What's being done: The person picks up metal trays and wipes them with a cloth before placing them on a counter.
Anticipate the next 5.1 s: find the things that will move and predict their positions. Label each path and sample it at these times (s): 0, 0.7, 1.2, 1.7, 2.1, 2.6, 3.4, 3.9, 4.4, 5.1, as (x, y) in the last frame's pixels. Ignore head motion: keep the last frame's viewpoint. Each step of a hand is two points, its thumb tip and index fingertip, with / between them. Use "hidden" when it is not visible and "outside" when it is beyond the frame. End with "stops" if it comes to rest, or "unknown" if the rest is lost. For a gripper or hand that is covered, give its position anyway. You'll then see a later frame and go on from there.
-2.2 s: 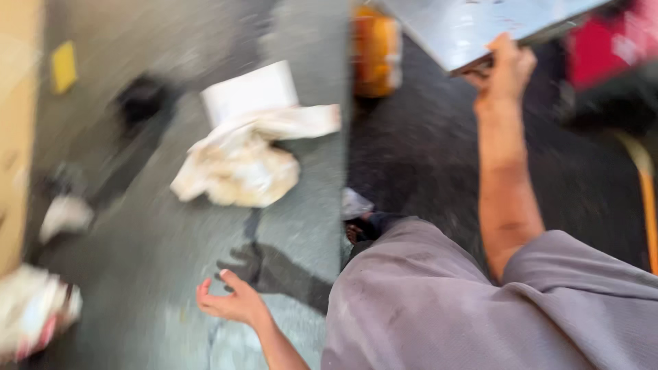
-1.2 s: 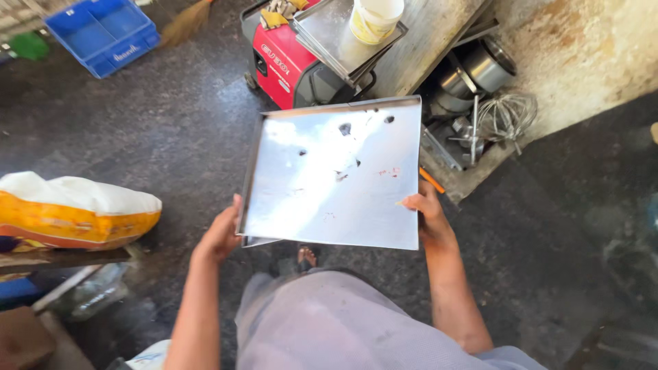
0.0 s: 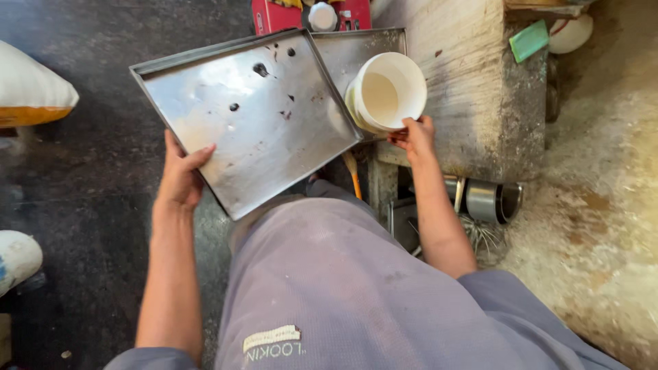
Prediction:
stack of metal trays with dark stains: (250, 120) (265, 119) (316, 104) (343, 74) (465, 83) stops
white plastic bucket with yellow label: (387, 92) (510, 66) (478, 88) (431, 83) (429, 52) (416, 50) (357, 34) outside (284, 15) outside
metal tray with white specks: (350, 57) (350, 57) (350, 57) (350, 57) (350, 57) (256, 87) (133, 86) (81, 111) (93, 208) (56, 189)
left hand: (214, 154)/(188, 123) (219, 156)/(192, 120) (266, 138)/(244, 111) (315, 99)/(297, 95) (258, 105)/(228, 97) (215, 121)/(205, 127) (74, 163)/(76, 181) (50, 235)/(57, 253) (27, 297)/(32, 309) (1, 351)/(14, 358)
right hand: (408, 122)/(413, 117) (528, 113)/(528, 103) (501, 132)/(497, 126) (463, 127)/(461, 119) (462, 101)/(463, 88) (454, 94)/(456, 86) (380, 69)/(386, 66) (320, 19)/(325, 8) (308, 37)/(318, 21) (202, 110)/(201, 91)

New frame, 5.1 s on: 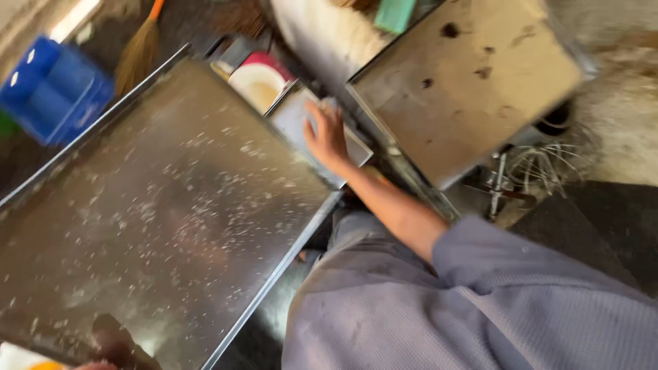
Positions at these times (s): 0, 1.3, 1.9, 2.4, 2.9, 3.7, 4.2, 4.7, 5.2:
metal tray with white specks: (154, 226) (622, 175) (622, 175) (622, 175) (622, 175) (622, 175) hidden hidden hidden
metal tray with red and green sprinkles: (303, 125) (390, 86) (416, 83) (394, 81) (291, 119) (204, 145) (149, 255) outside outside
metal tray with white smears: hidden hidden hidden (492, 54) (431, 84) (396, 95) (298, 114) (154, 245) outside
left hand: (120, 302)/(126, 308) (345, 120)/(326, 115) (359, 113)/(346, 110) (339, 113)/(332, 125) (254, 145)/(247, 159) (179, 196)/(175, 212) (128, 318)/(137, 331) outside outside
right hand: (303, 119)/(306, 102) (438, 130)/(459, 106) (468, 120)/(492, 104) (488, 102)/(507, 95) (507, 104)/(515, 105) (485, 130)/(483, 132) (375, 102)/(377, 108) (159, 203)/(171, 201) outside

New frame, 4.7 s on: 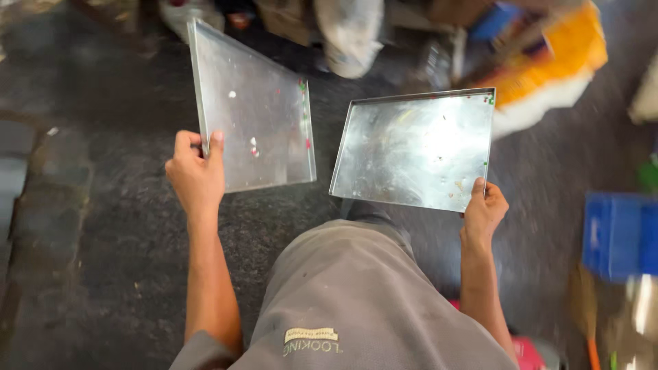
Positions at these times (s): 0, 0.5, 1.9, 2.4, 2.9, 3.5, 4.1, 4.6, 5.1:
metal tray with red and green sprinkles: (252, 115) (41, 183) outside outside outside outside outside outside outside
metal tray with white smears: (416, 150) (196, 82) outside outside outside outside outside outside outside
left hand: (217, 133)/(201, 148) (25, 215)/(21, 238) outside outside outside outside outside outside outside
right hand: (476, 179)/(468, 184) (261, 53)/(264, 62) outside outside outside outside (147, 17)/(144, 14) outside outside

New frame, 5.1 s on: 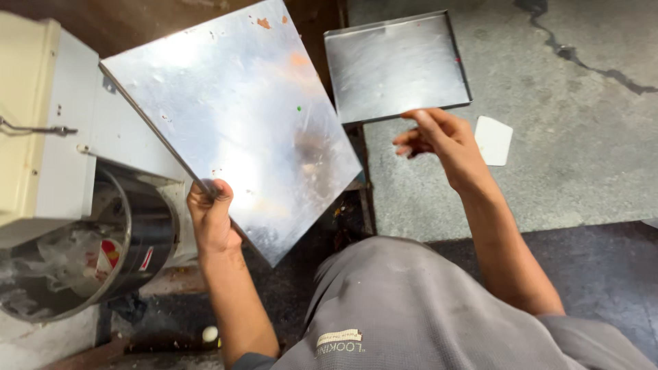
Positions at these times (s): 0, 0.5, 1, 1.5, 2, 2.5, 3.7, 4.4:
metal tray with white smears: (236, 128) (254, 149) (454, 154) outside outside outside (379, 166) (170, 239)
stained cream cloth: hidden hidden outside outside outside outside (429, 234) (212, 75)
left hand: (227, 179)/(222, 188) (265, 185)/(260, 198) (430, 169)/(409, 195) outside outside outside (436, 267)/(423, 264) (197, 342)/outside
right hand: (419, 116)/(401, 115) (386, 173)/(386, 154) (616, 230)/(584, 224) outside outside outside (449, 275)/(447, 264) (211, 63)/(200, 40)

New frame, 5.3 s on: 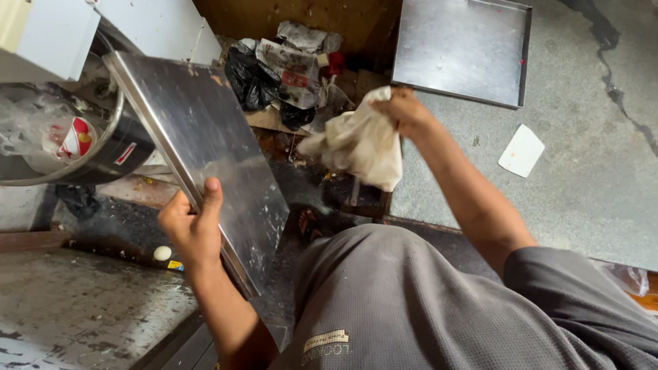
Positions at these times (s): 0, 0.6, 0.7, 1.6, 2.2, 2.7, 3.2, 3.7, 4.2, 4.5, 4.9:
metal tray with white smears: (206, 164) (267, 138) (282, 130) (354, 152) (310, 147) (330, 164) (298, 171) (292, 180) (283, 101) (291, 139) (237, 71)
stained cream cloth: (360, 142) (373, 112) (369, 101) (397, 60) (349, 104) (367, 86) (335, 96) (332, 49) (333, 11) (336, 61) (278, 140)
left hand: (212, 180)/(208, 215) (276, 170)/(261, 194) (297, 176)/(280, 195) (350, 243)/(337, 217) (350, 184)/(327, 164) (331, 226)/(300, 231) (303, 154)/(282, 182) (285, 137)/(272, 171) (284, 177)/(257, 196) (290, 223)/(248, 232) (239, 90)/(235, 126)
right hand: (369, 99)/(370, 101) (396, 93)/(384, 79) (390, 88)/(379, 64) outside/(380, 26) (344, 13)/(322, 74) outside/(354, 26) (314, 62)/(301, 34) (288, 86)/(271, 10) (303, 34)/outside (317, 2)/outside (268, 154)/(262, 114)

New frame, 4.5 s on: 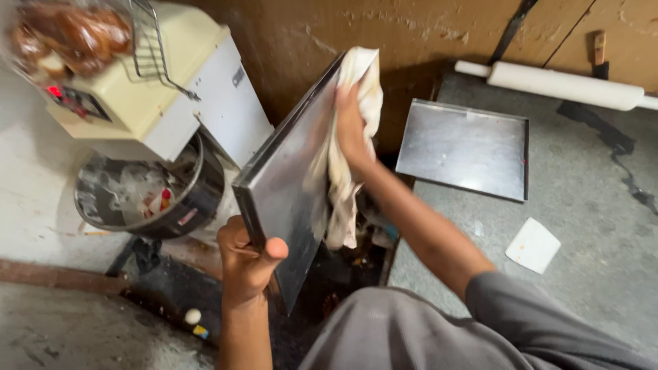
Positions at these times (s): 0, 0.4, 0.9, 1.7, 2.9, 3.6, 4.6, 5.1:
metal tray with white smears: (291, 185) (263, 141) (259, 158) (267, 191) (269, 185) (223, 141) (298, 153) (328, 139)
stained cream cloth: (350, 139) (299, 194) (328, 133) (342, 116) (372, 177) (338, 151) (359, 151) (357, 116)
left hand: (278, 241)/(254, 252) (261, 152)/(259, 176) (260, 190)/(260, 210) (258, 255)/(255, 261) (257, 183)/(268, 175) (229, 198)/(192, 175) (302, 219)/(275, 197) (322, 208)/(300, 187)
right hand: (336, 100)/(339, 88) (289, 205)/(293, 176) (324, 133)/(316, 127) (329, 118)/(335, 108) (307, 219)/(307, 202) (351, 216)/(347, 210) (330, 85)/(333, 64) (341, 90)/(335, 93)

